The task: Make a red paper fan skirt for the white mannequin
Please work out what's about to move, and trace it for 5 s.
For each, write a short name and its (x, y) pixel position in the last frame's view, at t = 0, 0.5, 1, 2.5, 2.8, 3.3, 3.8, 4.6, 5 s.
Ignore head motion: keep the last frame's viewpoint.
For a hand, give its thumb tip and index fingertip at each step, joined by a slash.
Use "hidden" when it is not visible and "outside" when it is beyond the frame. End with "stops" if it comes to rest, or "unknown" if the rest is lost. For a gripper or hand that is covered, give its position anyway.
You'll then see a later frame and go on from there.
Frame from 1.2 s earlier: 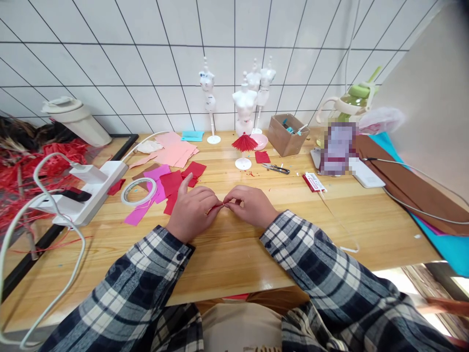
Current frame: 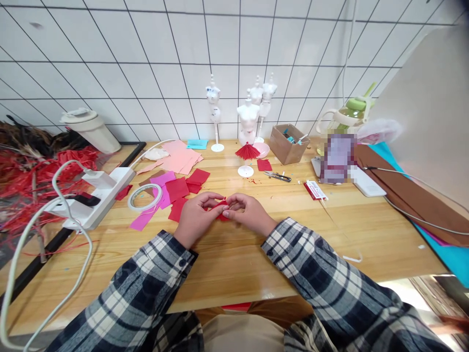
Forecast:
red pleated paper fan: (223, 210) (223, 214) (225, 209) (231, 206) (231, 206) (230, 204) (235, 196) (218, 210) (216, 212)
left hand: (226, 205)/(222, 198) (225, 204)/(224, 204) (224, 206)/(223, 198) (218, 198)/(216, 190) (217, 198)/(213, 189) (215, 196)/(210, 188) (218, 195)/(218, 193) (227, 213)/(225, 214) (229, 214)/(223, 205)
right hand: (223, 214)/(226, 206) (224, 212)/(226, 209) (230, 203)/(228, 199) (234, 195)/(236, 199) (234, 196)/(236, 198) (234, 196)/(237, 198) (239, 189)/(240, 191) (224, 211)/(224, 206) (223, 214)/(225, 210)

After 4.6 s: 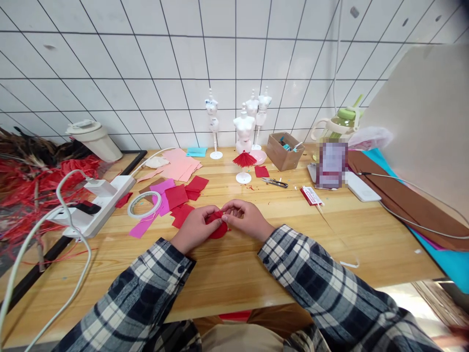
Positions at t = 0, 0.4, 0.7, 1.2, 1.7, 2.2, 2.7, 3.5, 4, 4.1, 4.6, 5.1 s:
red pleated paper fan: (216, 217) (214, 219) (223, 204) (228, 195) (212, 198) (216, 201) (206, 198) (207, 200) (212, 203) (211, 203) stops
small black thread snips: (276, 183) (276, 183) (276, 183) (276, 183) (276, 183) (276, 183) (276, 183) (276, 183) (270, 180) (267, 186) (236, 201) (221, 215)
left hand: (224, 220)/(223, 221) (226, 221)/(221, 212) (216, 210)/(208, 211) (233, 214)/(235, 215) (216, 206)/(216, 207) (221, 210)/(220, 208) (208, 204)/(206, 202) (210, 208)/(206, 202) (216, 210)/(214, 203) (216, 210)/(213, 203) (211, 207)/(207, 201) (216, 209)/(211, 202)
right hand: (221, 218)/(222, 213) (220, 221)/(223, 217) (230, 204)/(233, 203) (230, 203)/(234, 201) (219, 217)/(222, 210) (223, 210)/(226, 211) (248, 190)/(246, 186) (257, 188)/(252, 185) (276, 185)/(271, 183) (272, 187)/(272, 185) (242, 209)/(239, 206) (225, 214)/(225, 225)

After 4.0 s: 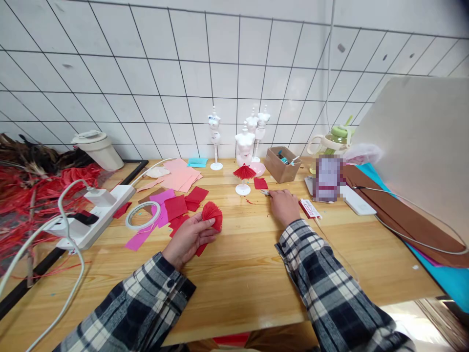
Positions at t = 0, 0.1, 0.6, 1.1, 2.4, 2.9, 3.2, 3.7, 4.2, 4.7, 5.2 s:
small black thread snips: (270, 194) (267, 199) (236, 214) (222, 228) stops
right hand: (275, 198)/(271, 196) (272, 200)/(271, 198) (243, 221)/(240, 219) (226, 227)/(225, 238) (225, 230)/(229, 239) stops

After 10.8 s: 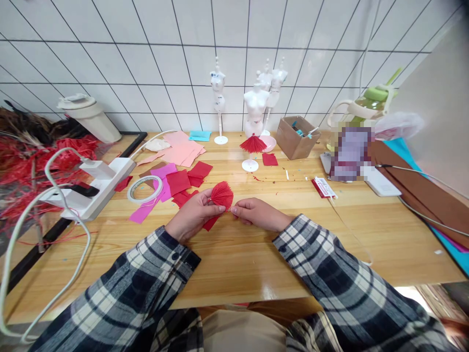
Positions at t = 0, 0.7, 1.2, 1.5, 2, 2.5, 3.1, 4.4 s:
red pleated paper fan: (223, 195) (220, 192) (220, 192) (220, 192) (221, 194) (221, 195) (222, 196) (240, 206)
small black thread snips: (232, 208) (232, 209) (232, 206) (232, 207) (232, 207) (232, 209) (232, 211) (290, 147)
left hand: (229, 210)/(228, 196) (227, 207)/(225, 192) (227, 207)/(225, 193) (228, 207)/(226, 192) (228, 209)/(226, 194) (229, 210)/(227, 196) (228, 211)/(227, 199) (230, 216)/(229, 179)
right hand: (229, 210)/(235, 220) (229, 208)/(236, 219) (230, 206)/(235, 217) (231, 206)/(235, 217) (231, 207)/(235, 218) (230, 210)/(235, 219) (230, 210)/(236, 221) (238, 202)/(237, 201)

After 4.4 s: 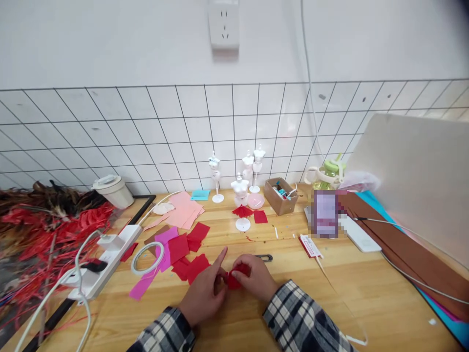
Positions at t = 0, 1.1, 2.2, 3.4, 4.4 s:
red pleated paper fan: (236, 277) (230, 243) (222, 243) (225, 246) (235, 241)
white mini mannequin with red skirt: (241, 200) (216, 221) (211, 223) (217, 223) (220, 222)
left hand: (227, 289)/(226, 248) (218, 207)/(223, 209) (222, 223)/(217, 211) (225, 222)/(224, 211) (233, 224)/(224, 213)
right hand: (234, 272)/(233, 270) (230, 231)/(233, 229) (224, 232)/(229, 233) (227, 230)/(228, 231) (235, 227)/(232, 227)

